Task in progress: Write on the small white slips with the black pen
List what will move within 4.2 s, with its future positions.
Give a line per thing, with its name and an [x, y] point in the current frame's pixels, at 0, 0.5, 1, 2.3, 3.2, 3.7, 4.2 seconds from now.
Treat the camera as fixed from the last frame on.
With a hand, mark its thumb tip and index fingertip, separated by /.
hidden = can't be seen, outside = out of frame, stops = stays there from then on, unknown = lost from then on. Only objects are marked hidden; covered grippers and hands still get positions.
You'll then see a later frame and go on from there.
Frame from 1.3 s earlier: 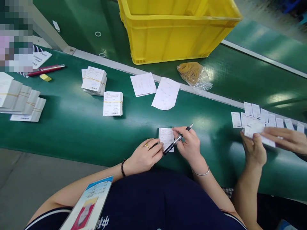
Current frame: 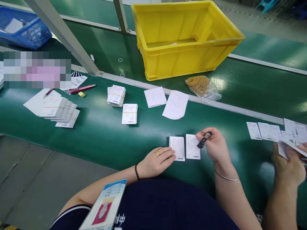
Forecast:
black pen: [204, 139] [207, 136] [208, 139] [211, 141] [211, 142] stops
rubber-banded bundle of slips: [130, 114] [130, 114] [130, 114] [132, 102] stops
left hand: [171, 160]/[175, 157] [171, 160]/[174, 159] [144, 127]/[113, 114] [137, 111]/[114, 99] [122, 98]/[102, 80] [122, 102]/[110, 82] [125, 98]/[113, 82]
right hand: [196, 134]/[203, 133] [198, 133]/[205, 134] [201, 135]/[206, 133] [204, 137]/[205, 137] [206, 138]/[205, 137] stops

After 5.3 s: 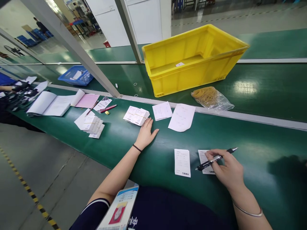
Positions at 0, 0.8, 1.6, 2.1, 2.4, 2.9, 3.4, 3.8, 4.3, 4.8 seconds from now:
black pen: [216, 159] [249, 174] [202, 169] [200, 170] [201, 171] [203, 173] [213, 171] [195, 165] [199, 161] [195, 163]
left hand: [156, 128]/[153, 119] [176, 174]/[178, 172] stops
right hand: [208, 152]/[209, 152] [221, 158]/[222, 152] [182, 161]/[181, 163] [181, 161]/[181, 165] [179, 161]/[178, 161] [269, 161]/[263, 161] [263, 155]/[257, 155] [189, 155]/[188, 151] [188, 152]/[198, 150] [192, 155]/[192, 153]

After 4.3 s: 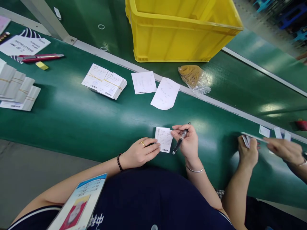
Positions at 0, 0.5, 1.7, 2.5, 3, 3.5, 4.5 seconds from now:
black pen: [181, 139] [176, 141] [177, 134] [201, 135] [197, 132] [190, 115] hidden
small white printed slip: [164, 139] [163, 138] [164, 139] [188, 136] [184, 137] stops
white paper sheet with handwriting: [166, 94] [166, 94] [166, 94] [166, 94] [166, 94] [168, 93] [191, 91]
left hand: [156, 151]/[159, 150] [156, 150]/[158, 151] [155, 151]/[160, 151] [155, 149]/[161, 149] [155, 133]/[158, 128] [161, 95]/[160, 85] [180, 96]/[187, 79]
right hand: [172, 131]/[180, 130] [174, 134]/[174, 132] [171, 129]/[179, 128] [196, 127]/[203, 128] [194, 127]/[197, 127] [187, 112]/[187, 108] [201, 102]/[207, 85]

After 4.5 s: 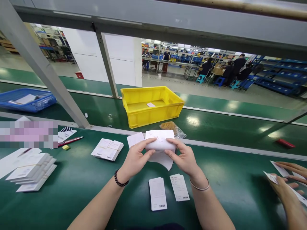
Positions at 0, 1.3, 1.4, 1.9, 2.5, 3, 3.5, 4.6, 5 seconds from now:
white paper sheet with handwriting: [160, 144] [160, 146] [161, 148] [154, 159] [157, 175] [155, 171] [149, 164] [106, 186] [108, 182]
left hand: [154, 149]/[156, 139] [153, 153]/[157, 152] [154, 154]/[158, 154] [145, 167]/[150, 169] [143, 175]/[142, 178] [148, 169]/[144, 156] [134, 157]/[133, 156] [108, 202]/[112, 202] [71, 144]/[73, 143]
right hand: [167, 150]/[165, 140] [169, 152]/[164, 152] [165, 155]/[161, 154] [170, 161]/[168, 163] [170, 168]/[172, 173] [169, 154]/[173, 161] [161, 168]/[159, 171] [149, 168]/[150, 169] [153, 183]/[153, 181]

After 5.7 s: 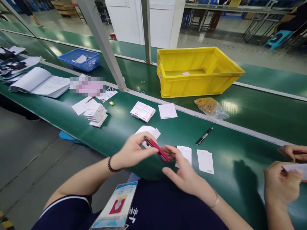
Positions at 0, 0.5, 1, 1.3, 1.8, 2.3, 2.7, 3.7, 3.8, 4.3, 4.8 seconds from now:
white paper sheet with handwriting: [149, 133] [149, 139] [136, 152] [138, 150] [140, 150] [138, 152] [138, 150] [138, 149] [138, 149] [137, 148] [136, 147]
red utility knife: [157, 149] [171, 165] [159, 174] [155, 172] [155, 170] [156, 167] [156, 165] [156, 164] [156, 164] [154, 161] [154, 162]
left hand: [154, 141]/[151, 139] [149, 146]/[154, 141] [139, 165]/[144, 148] [140, 162]/[144, 147] [143, 161]/[145, 147] [144, 158]/[145, 143] [144, 158]/[144, 141] [143, 158]/[143, 140] [143, 158]/[143, 139] [142, 156]/[144, 142] [141, 156]/[144, 149]
right hand: [167, 164]/[165, 149] [171, 172]/[166, 166] [165, 183]/[160, 170] [164, 184]/[159, 171] [162, 180]/[158, 170] [163, 176]/[158, 169] [162, 173]/[158, 167] [163, 172]/[157, 163] [163, 172]/[157, 163] stops

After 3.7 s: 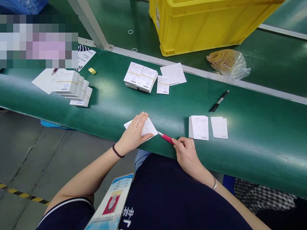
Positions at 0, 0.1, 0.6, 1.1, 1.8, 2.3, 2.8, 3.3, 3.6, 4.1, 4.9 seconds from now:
white paper sheet with handwriting: [145, 126] [145, 126] [143, 125] [142, 124] [142, 124] [143, 124] [142, 123] [143, 126] [143, 127] [138, 130] [141, 135]
red utility knife: [167, 138] [167, 138] [165, 136] [165, 136] [162, 132] [159, 124] [152, 116] [156, 112] [158, 112] [161, 116] [161, 116]
left hand: [152, 134]/[150, 114] [152, 134]/[150, 114] [151, 132]/[150, 117] [150, 133]/[152, 125] [150, 132]/[149, 127] [149, 132]/[149, 127] [149, 132]/[149, 126] [151, 140]/[153, 124] [146, 133]/[151, 127] [115, 106]/[116, 99] [135, 132]/[137, 124]
right hand: [177, 145]/[170, 137] [177, 144]/[170, 137] [175, 143]/[168, 136] [175, 143]/[168, 136] [172, 137]/[165, 131] [167, 129]/[162, 124] [161, 122]/[156, 117] [162, 120]/[161, 111] [158, 131]/[156, 123] [152, 141]/[148, 135] [150, 143]/[149, 129]

